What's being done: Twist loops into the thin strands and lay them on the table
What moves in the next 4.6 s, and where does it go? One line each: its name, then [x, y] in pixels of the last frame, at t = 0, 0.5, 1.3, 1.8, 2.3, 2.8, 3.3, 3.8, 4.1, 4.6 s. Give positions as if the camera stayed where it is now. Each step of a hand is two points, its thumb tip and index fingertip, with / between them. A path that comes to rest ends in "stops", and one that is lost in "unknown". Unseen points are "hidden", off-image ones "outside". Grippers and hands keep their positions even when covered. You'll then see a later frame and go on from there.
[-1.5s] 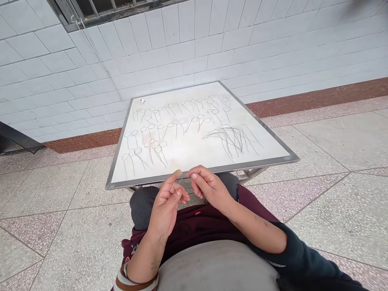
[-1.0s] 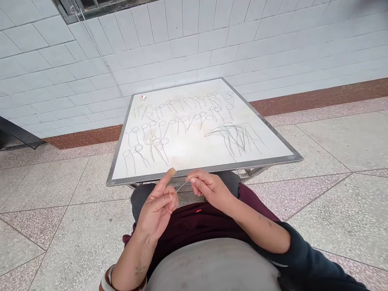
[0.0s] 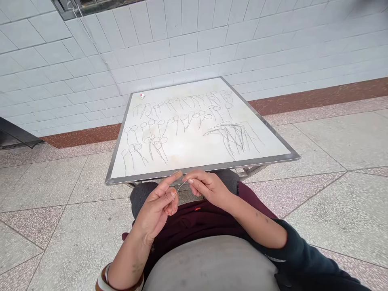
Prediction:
thin wire strand: [186, 181] [181, 190] [184, 184] [182, 190] [179, 190] [182, 188] [179, 187] [181, 184] [179, 184] [176, 183]
left hand: [176, 190]/[180, 174] [170, 200]/[170, 180] [177, 187]/[176, 169] [179, 196]/[176, 173] [172, 199]/[170, 176] [174, 189]/[169, 169] [173, 186]/[168, 166] [178, 186]/[173, 166] [176, 183]/[171, 163] [174, 181]/[169, 161]
right hand: [190, 181]/[183, 183] [189, 187]/[181, 192] [190, 183]/[182, 184] [186, 191]/[183, 194] [184, 187]/[182, 190] [185, 187]/[181, 185] [183, 189]/[179, 190] [184, 184]/[184, 190] [182, 185]/[179, 189] [180, 185]/[177, 188]

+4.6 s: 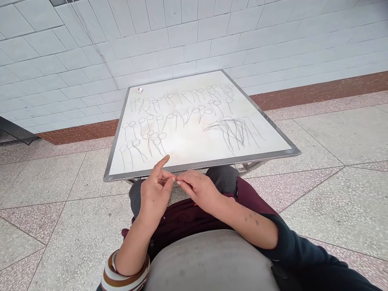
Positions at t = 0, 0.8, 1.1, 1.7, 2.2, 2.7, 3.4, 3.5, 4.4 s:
thin wire strand: [176, 179] [176, 177] [176, 178] [175, 181] [175, 180] [173, 182] [173, 174] [174, 179] [217, 137]
left hand: [174, 177]/[168, 158] [174, 175]/[171, 158] [173, 176]/[171, 160] [171, 176]/[169, 161] [171, 176]/[169, 161] [166, 174]/[164, 160] [144, 170]/[139, 156] [154, 170]/[149, 156] [176, 185]/[176, 180]
right hand: [180, 182]/[176, 185] [181, 180]/[177, 183] [180, 181]/[175, 182] [180, 185]/[175, 185] [182, 184]/[175, 183] [181, 188]/[177, 188] [198, 177]/[194, 178] [185, 186]/[182, 182] [221, 146]/[218, 147]

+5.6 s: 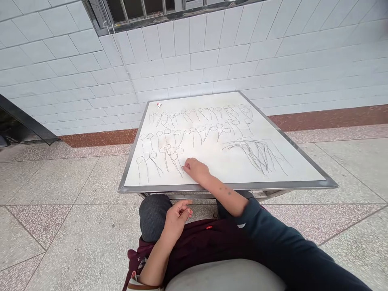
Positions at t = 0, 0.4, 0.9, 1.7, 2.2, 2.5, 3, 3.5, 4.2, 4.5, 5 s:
thin wire strand: [181, 158] [190, 157] [186, 190] [184, 208] [197, 213] [199, 210] [208, 208] [212, 203] [215, 202] [224, 191] [220, 199]
left hand: [191, 210]/[192, 204] [189, 211]/[190, 204] [177, 192]/[175, 184] [174, 193]/[170, 182] [188, 201]/[184, 187] [189, 202]/[183, 187] [191, 204]/[187, 187] [192, 206]/[192, 187] [198, 223]/[195, 197] [194, 232]/[193, 205] [201, 207]/[204, 191]
right hand: [184, 166]/[186, 168] [196, 166]/[196, 166] [189, 191]/[192, 195] [186, 218]/[183, 205] [196, 198]/[195, 199] [197, 196]/[194, 195] [200, 191]/[194, 195] [202, 193]/[198, 194] [208, 200]/[204, 203] [219, 189]/[214, 191] [210, 197]/[207, 198]

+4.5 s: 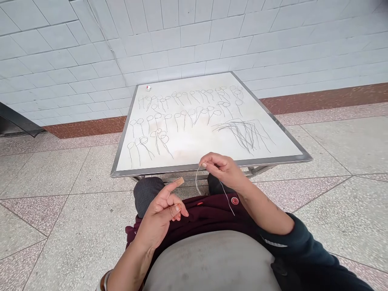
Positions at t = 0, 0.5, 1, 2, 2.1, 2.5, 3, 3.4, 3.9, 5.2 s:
thin wire strand: [207, 165] [203, 172] [200, 178] [201, 170] [199, 173] [200, 180] [205, 167] [201, 174] [202, 177] [201, 179]
left hand: [181, 203]/[181, 181] [187, 181]/[190, 168] [192, 187]/[190, 169] [163, 189]/[156, 175] [168, 182]/[161, 165] [191, 181]/[184, 164] [177, 195]/[172, 175] [179, 179]/[174, 161] [190, 177]/[184, 158] [191, 180]/[185, 159]
right hand: [204, 165]/[200, 167] [196, 172]/[193, 174] [194, 180]/[189, 184] [200, 171]/[196, 172] [197, 174]/[192, 176] [195, 181]/[191, 183] [205, 167]/[202, 169] [200, 176]/[196, 177] [201, 177]/[195, 176] [199, 176]/[194, 179]

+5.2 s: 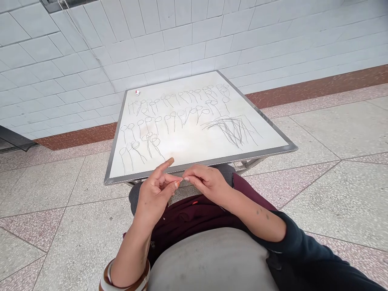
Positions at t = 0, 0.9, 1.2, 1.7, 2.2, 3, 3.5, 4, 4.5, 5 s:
left hand: [179, 181]/[173, 161] [181, 178]/[175, 159] [183, 179]/[178, 161] [178, 177]/[172, 158] [181, 177]/[174, 159] [183, 176]/[173, 159] [181, 174]/[171, 157] [176, 172]/[170, 158] [181, 177]/[176, 160] [176, 174]/[169, 157]
right hand: [187, 177]/[183, 180] [190, 177]/[184, 178] [190, 176]/[186, 179] [184, 177]/[183, 177] [186, 176]/[190, 182] [187, 177]/[187, 186] [186, 175]/[182, 182] [185, 181]/[177, 182] [185, 180]/[183, 190] [186, 183]/[181, 191]

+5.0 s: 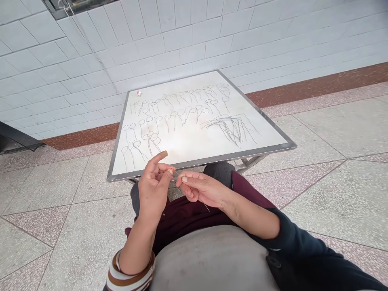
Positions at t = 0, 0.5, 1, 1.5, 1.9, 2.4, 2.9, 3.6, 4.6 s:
thin wire strand: [183, 179] [183, 183] [180, 189] [183, 188] [179, 190] [167, 182] [194, 165] [224, 132] hidden
left hand: [174, 170]/[168, 154] [174, 171]/[165, 154] [161, 170]/[153, 155] [169, 173]/[161, 155] [167, 173]/[161, 156] [154, 166]/[148, 153] [153, 171]/[148, 160] [162, 179]/[158, 175] [160, 174]/[160, 170]
right hand: [183, 178]/[179, 186] [182, 182]/[179, 191] [185, 191]/[185, 201] [187, 189]/[185, 197] [183, 194]/[181, 199] [174, 186]/[169, 193] [191, 165]/[192, 168] [224, 141]/[223, 142] [164, 160]/[167, 160]

